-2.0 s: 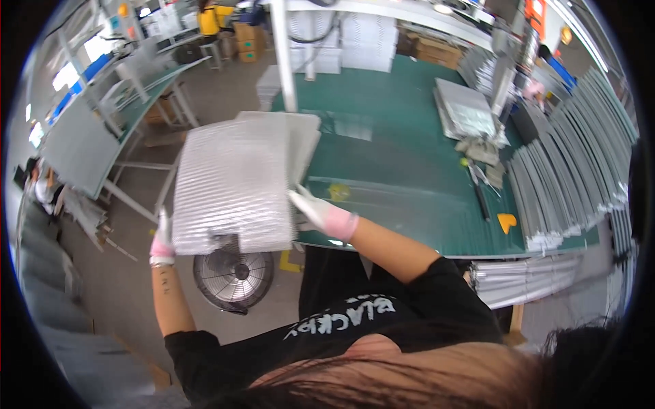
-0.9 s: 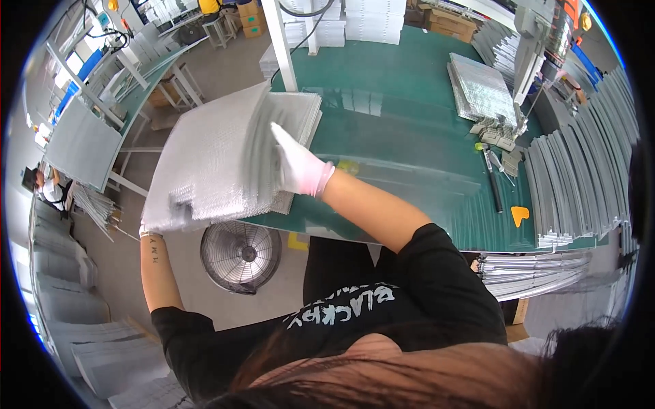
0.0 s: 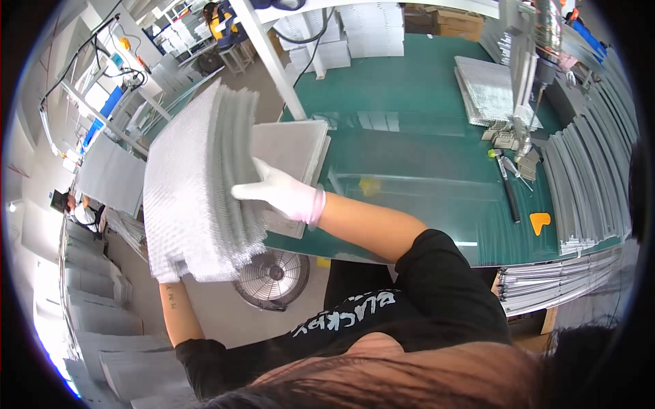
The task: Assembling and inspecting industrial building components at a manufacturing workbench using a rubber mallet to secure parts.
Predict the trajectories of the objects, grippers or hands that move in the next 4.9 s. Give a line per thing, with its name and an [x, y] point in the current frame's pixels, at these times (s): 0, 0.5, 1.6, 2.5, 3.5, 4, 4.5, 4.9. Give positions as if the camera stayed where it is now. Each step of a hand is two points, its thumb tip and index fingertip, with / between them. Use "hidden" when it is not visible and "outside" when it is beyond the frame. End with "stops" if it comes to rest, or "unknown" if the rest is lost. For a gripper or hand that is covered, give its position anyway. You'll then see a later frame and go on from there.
thick stack of notched metal mesh sheets: [200, 184] [355, 116] [404, 84] [405, 79] stops
dark drink bottle with pink flip cap: hidden outside outside outside outside [425, 204] [440, 276] [420, 293]
left hand: [178, 220]/[203, 217] [286, 128]/[303, 124] [373, 83]/[374, 88] [376, 54]/[373, 47] outside [421, 222]/[427, 139] [435, 284]/[432, 233] [418, 301]/[413, 258]
right hand: [235, 190]/[243, 159] [426, 121]/[402, 112] [461, 80]/[452, 85] [450, 144]/[458, 131] [418, 235]/[427, 222] [472, 241]/[468, 231] [431, 285]/[443, 243] [422, 291]/[420, 262]

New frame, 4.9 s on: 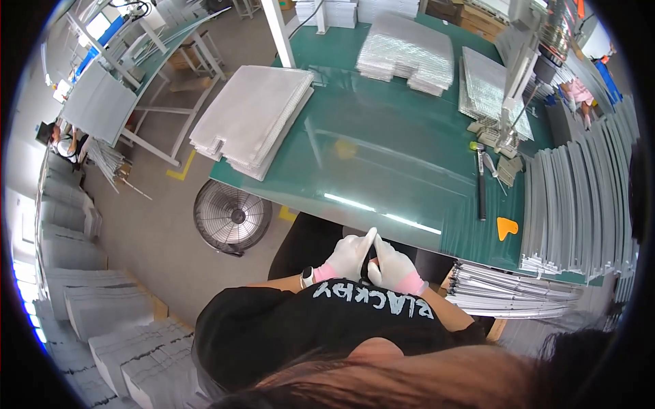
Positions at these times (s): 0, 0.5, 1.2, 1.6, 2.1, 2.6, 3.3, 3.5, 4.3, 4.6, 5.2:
dark drink bottle with pink flip cap: [369, 264] [351, 236] [269, 247] [272, 233] [265, 213] [278, 212] [280, 217] [279, 216] [283, 223] [288, 223] [295, 222]
left hand: [368, 272]/[371, 227] [357, 256]/[346, 199] [294, 290]/[289, 235] [280, 266]/[272, 252] [271, 255]/[262, 245] [280, 251]/[273, 242] [280, 254]/[275, 244] [278, 255]/[272, 244] [279, 262]/[273, 249] [281, 264]/[276, 251] [285, 265]/[283, 249]
right hand: [372, 262]/[377, 233] [378, 220]/[368, 189] [305, 246]/[293, 215] [294, 251]/[299, 237] [316, 255]/[266, 234] [325, 253]/[275, 233] [318, 262]/[275, 242] [318, 262]/[274, 243] [318, 271]/[273, 251] [325, 271]/[282, 254] [329, 276]/[299, 252]

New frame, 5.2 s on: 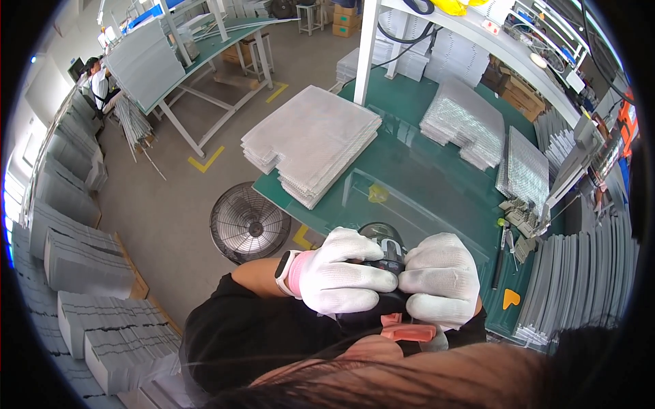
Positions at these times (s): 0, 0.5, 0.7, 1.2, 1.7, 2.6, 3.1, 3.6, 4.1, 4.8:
dark drink bottle with pink flip cap: [381, 271] [385, 300] [392, 297] [397, 306] [400, 282] [480, 3] [505, 13] stops
notched metal mesh sheet: [311, 140] [311, 140] [311, 140] [311, 140] [311, 140] [311, 140] [311, 140] [311, 140] [324, 137] [405, 215]
left hand: [361, 308]/[369, 295] [370, 336]/[395, 288] [382, 324]/[423, 267] [368, 324]/[399, 289] [391, 297]/[418, 262] [502, 3]/outside [517, 19]/outside [309, 170]/[285, 148] [302, 157]/[283, 140] [383, 269]/[384, 245]
right hand: [413, 324]/[403, 303] [447, 311]/[426, 267] [465, 313]/[438, 246] [365, 268]/[358, 241] [423, 240]/[417, 220] [429, 258]/[429, 252] [436, 256]/[437, 251] [437, 257]/[437, 252] [440, 258]/[442, 252] [423, 260]/[430, 247]

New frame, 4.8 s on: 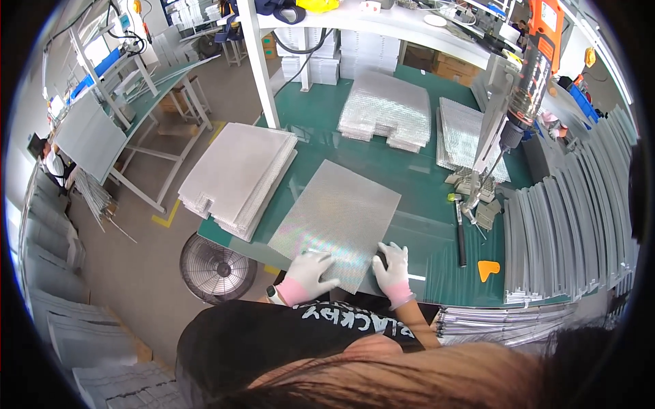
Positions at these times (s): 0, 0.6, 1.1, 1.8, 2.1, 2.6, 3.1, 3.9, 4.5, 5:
notched metal mesh sheet: [336, 223] [355, 223] stops
notched metal mesh sheet: [237, 174] [237, 174] [235, 172] [219, 157] [222, 164] [235, 174] [235, 175] [230, 177] [239, 178] [241, 178]
left hand: [334, 279]/[329, 256] [336, 264]/[334, 243] [247, 216]/[216, 196] [214, 191]/[197, 186] [214, 191]/[198, 186] [246, 221]/[219, 203] [248, 220]/[224, 203] [221, 213]/[214, 204] [208, 185]/[200, 183] [206, 180]/[201, 173]
right hand: [376, 259]/[381, 244] [387, 261]/[391, 241] [392, 262]/[396, 242] [393, 262]/[397, 243] [393, 262]/[397, 243] [392, 261]/[397, 243] [396, 260]/[399, 243] [405, 254]/[409, 237] [250, 221]/[266, 193] [251, 214]/[268, 189]

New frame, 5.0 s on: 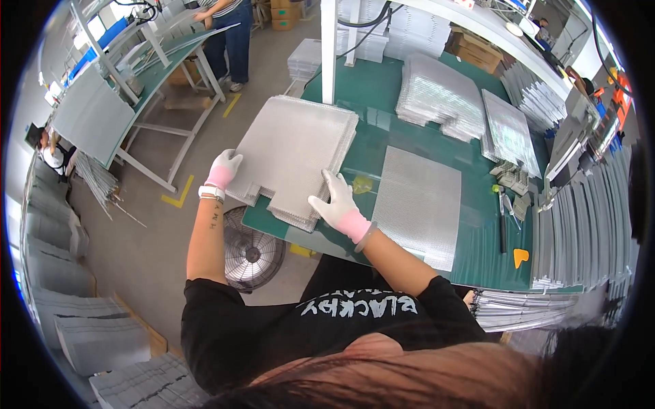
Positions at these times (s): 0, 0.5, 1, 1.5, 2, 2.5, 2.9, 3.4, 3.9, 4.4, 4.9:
notched metal mesh sheet: [292, 156] [292, 155] [288, 154] [288, 153] [268, 147] [169, 142] [322, 166] [413, 202] [418, 210] stops
left hand: [243, 157]/[234, 149] [243, 157]/[234, 150] [238, 154]/[231, 149] [230, 146]/[229, 142] [204, 139]/[209, 131] [168, 165]/[173, 154] [256, 185]/[252, 171] [360, 221]/[350, 202] [378, 225]/[367, 206] [379, 224]/[367, 210] [281, 172]/[271, 163]
right hand: [310, 199]/[326, 170] [308, 205]/[324, 175] [304, 213]/[320, 180] [305, 214]/[315, 180] [313, 210]/[325, 174] [322, 219]/[313, 198] [368, 199]/[375, 173] [446, 240]/[466, 219] [448, 240]/[461, 224] [447, 237]/[461, 219] [442, 232]/[453, 216]

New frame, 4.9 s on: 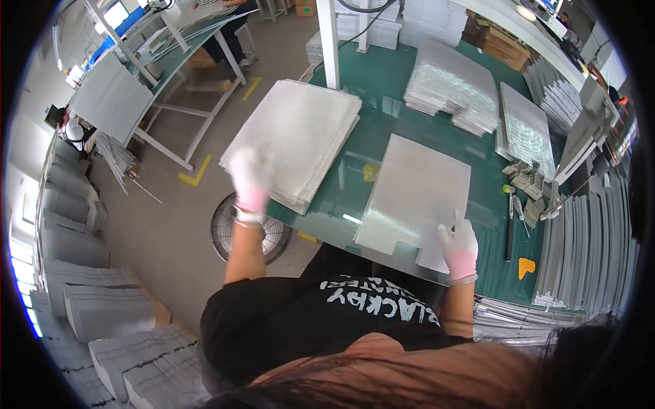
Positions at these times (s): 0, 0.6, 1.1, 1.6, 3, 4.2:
notched metal mesh sheet: [293, 140] [279, 134] [369, 125] [417, 202] [414, 201] [416, 210]
left hand: [275, 156]/[264, 146] [231, 139]/[222, 132] [297, 186]/[297, 168] [375, 237]/[368, 205] [372, 248]/[370, 227] [365, 221]/[355, 201]
right hand: [440, 228]/[455, 211] [346, 226]/[349, 202] [418, 225]/[437, 198] [444, 269]/[459, 251] [438, 268]/[449, 253] [443, 247]/[457, 236]

